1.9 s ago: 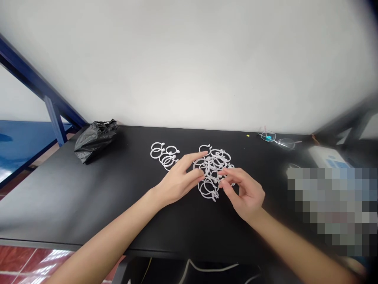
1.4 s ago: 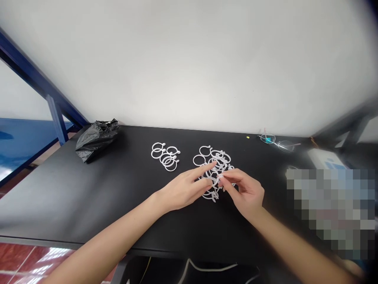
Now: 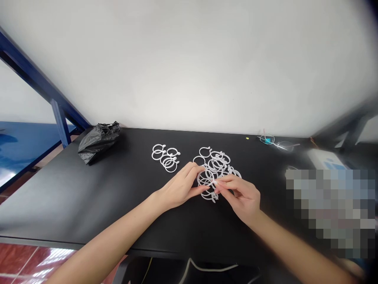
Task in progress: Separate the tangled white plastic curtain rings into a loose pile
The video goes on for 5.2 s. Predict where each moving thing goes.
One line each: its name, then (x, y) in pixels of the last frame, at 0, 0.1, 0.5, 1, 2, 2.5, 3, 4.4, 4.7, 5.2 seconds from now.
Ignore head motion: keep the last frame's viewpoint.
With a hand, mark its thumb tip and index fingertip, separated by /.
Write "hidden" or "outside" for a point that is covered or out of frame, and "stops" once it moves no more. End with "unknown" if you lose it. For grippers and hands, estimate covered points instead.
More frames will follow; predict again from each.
white plastic curtain ring: (198, 162) (198, 162) (198, 162) (198, 162) (197, 164) (200, 164) (205, 172) (203, 176) (203, 176) (180, 163)
white plastic curtain ring: (205, 178) (205, 178) (186, 154) (165, 154) (167, 154) (167, 154) (167, 154) (167, 154) (167, 154) hidden
left hand: (208, 187)/(207, 173) (208, 187)/(207, 173) (189, 161)/(186, 152) (171, 154)/(164, 152) (195, 173)/(201, 174) (199, 174)/(205, 176) (207, 183)/(211, 179) (208, 185)/(208, 168) (208, 185)/(208, 169) (184, 164)/(181, 156)
right hand: (219, 188)/(217, 189) (219, 188)/(216, 189) (242, 173)/(234, 162) (251, 166)/(237, 164) (254, 166)/(237, 163) (217, 179)/(217, 169) (217, 179)/(213, 174) (218, 182)/(213, 179) (218, 182)/(213, 180) (224, 177)/(223, 169)

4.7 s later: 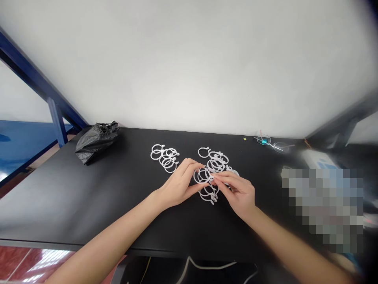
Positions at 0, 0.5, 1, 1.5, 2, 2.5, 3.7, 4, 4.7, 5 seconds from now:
white plastic curtain ring: (202, 175) (182, 162) (154, 150) (155, 158) (156, 162) stops
white plastic curtain ring: (204, 151) (204, 151) (204, 151) (204, 151) (204, 151) (204, 152) (198, 180) (199, 182) (201, 185) (198, 187)
left hand: (207, 184)/(207, 169) (183, 164)/(181, 156) (157, 154)/(152, 150) (155, 153)/(151, 150) (162, 148)/(162, 149) (202, 151)/(204, 150) (196, 173)/(205, 176) (197, 176)/(204, 174) (209, 190)/(212, 178) (200, 187)/(203, 187)
right hand: (217, 181)/(212, 179) (222, 176)/(221, 169) (229, 173)/(228, 168) (232, 171)/(229, 167) (234, 171)/(230, 168) (230, 176)/(225, 174) (211, 192)/(210, 178) (212, 186)/(209, 184) (212, 189)/(210, 188) (209, 193)/(204, 190)

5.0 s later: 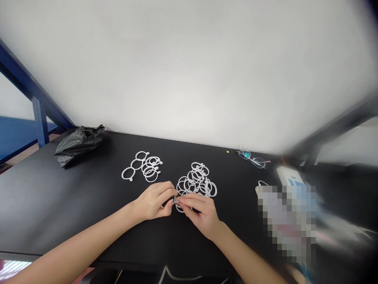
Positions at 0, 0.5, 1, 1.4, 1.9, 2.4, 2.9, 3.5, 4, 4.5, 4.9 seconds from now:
white plastic curtain ring: (169, 198) (169, 194) (168, 198) (167, 198) (143, 165) (140, 166) stops
white plastic curtain ring: hidden hidden hidden hidden hidden hidden hidden (181, 194) (178, 196) (175, 203) (161, 213)
white plastic curtain ring: hidden hidden hidden hidden hidden hidden hidden (185, 205) (185, 205) (182, 211) (178, 220)
tangled bunch of white rings: hidden hidden hidden hidden hidden hidden (186, 195) (186, 195) (188, 195) (186, 199) (178, 205)
left hand: (172, 198)/(176, 198) (179, 197)/(181, 189) (172, 199)/(175, 199) (172, 200)/(173, 201) (158, 170)/(153, 163) (156, 167)/(154, 156) (169, 180)/(171, 173) (180, 197)/(187, 186) (178, 195)/(186, 184) (178, 192)/(185, 189) (177, 192)/(183, 192)
right hand: (181, 205)/(175, 201) (182, 203)/(176, 204) (181, 206)/(173, 203) (180, 208)/(171, 205) (185, 202)/(180, 198) (187, 199)/(182, 196) (192, 195)/(187, 193) (193, 194)/(189, 193) (194, 193)/(190, 192) (194, 190)/(191, 181) (192, 190)/(191, 185)

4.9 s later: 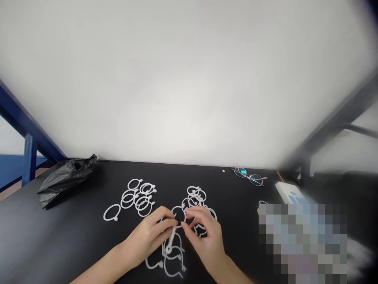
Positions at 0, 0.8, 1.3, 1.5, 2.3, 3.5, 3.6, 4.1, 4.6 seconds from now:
tangled bunch of white rings: (172, 245) (174, 245) (185, 236) (186, 235) (193, 229) (188, 233) stops
left hand: (171, 226)/(179, 225) (172, 231)/(182, 228) (173, 231)/(184, 223) (173, 232)/(180, 226) (172, 227)/(177, 226) (174, 235)/(173, 232) (173, 234)/(174, 229) (174, 231)/(176, 207) (172, 229)/(175, 208)
right hand: (188, 222)/(185, 215) (182, 229)/(177, 221) (189, 220)/(186, 212) (191, 217)/(187, 217) (197, 210)/(190, 211) (185, 225)/(181, 221) (185, 225)/(180, 221) (187, 225)/(181, 224) (188, 225)/(180, 225)

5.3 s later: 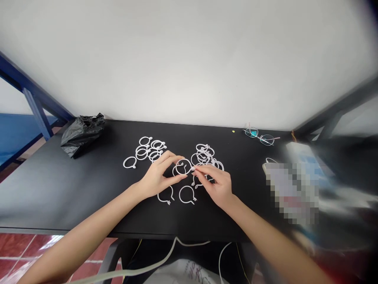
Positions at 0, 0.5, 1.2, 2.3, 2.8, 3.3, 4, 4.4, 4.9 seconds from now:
white plastic curtain ring: (184, 166) (143, 146) (144, 147) (146, 152) (146, 152) (146, 152) hidden hidden hidden
white plastic curtain ring: (165, 193) (165, 193) (176, 185) (176, 181) (175, 180) (179, 177) (180, 174) (175, 170) (150, 148)
left hand: (185, 174)/(185, 160) (154, 151)/(148, 144) (156, 151)/(155, 140) (181, 185)/(184, 177) (182, 189)/(180, 176) (183, 188)/(182, 176) (182, 185)/(182, 178) (185, 183)/(179, 168) (162, 153)/(154, 146)
right hand: (199, 173)/(192, 168) (175, 208)/(174, 200) (179, 196)/(176, 200) (185, 186)/(181, 186) (187, 187)/(181, 183) (188, 187)/(182, 185) (189, 187)/(183, 187) (191, 182)/(187, 178) (191, 183)/(186, 181)

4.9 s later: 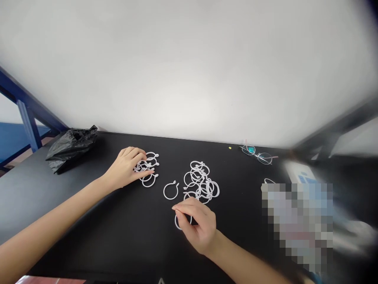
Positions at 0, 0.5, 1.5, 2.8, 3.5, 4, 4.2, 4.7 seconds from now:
white plastic curtain ring: (140, 165) (143, 169) (145, 171) (145, 171) (145, 171) (145, 171) hidden hidden
white plastic curtain ring: (171, 190) (171, 190) (178, 187) (170, 191) (169, 193) (168, 193) (152, 170) (133, 162)
left hand: (153, 170)/(145, 162) (156, 173)/(155, 168) (171, 195)/(172, 201) (171, 198)/(176, 185) (170, 199)/(174, 186) (170, 202)/(173, 187) (156, 175)/(155, 164) (144, 161)/(139, 152)
right hand: (180, 211)/(173, 211) (180, 210)/(173, 211) (185, 198)/(187, 180) (184, 195)/(180, 195) (183, 196)/(178, 199) (183, 199)/(179, 193) (183, 201)/(180, 193) (186, 202)/(179, 199)

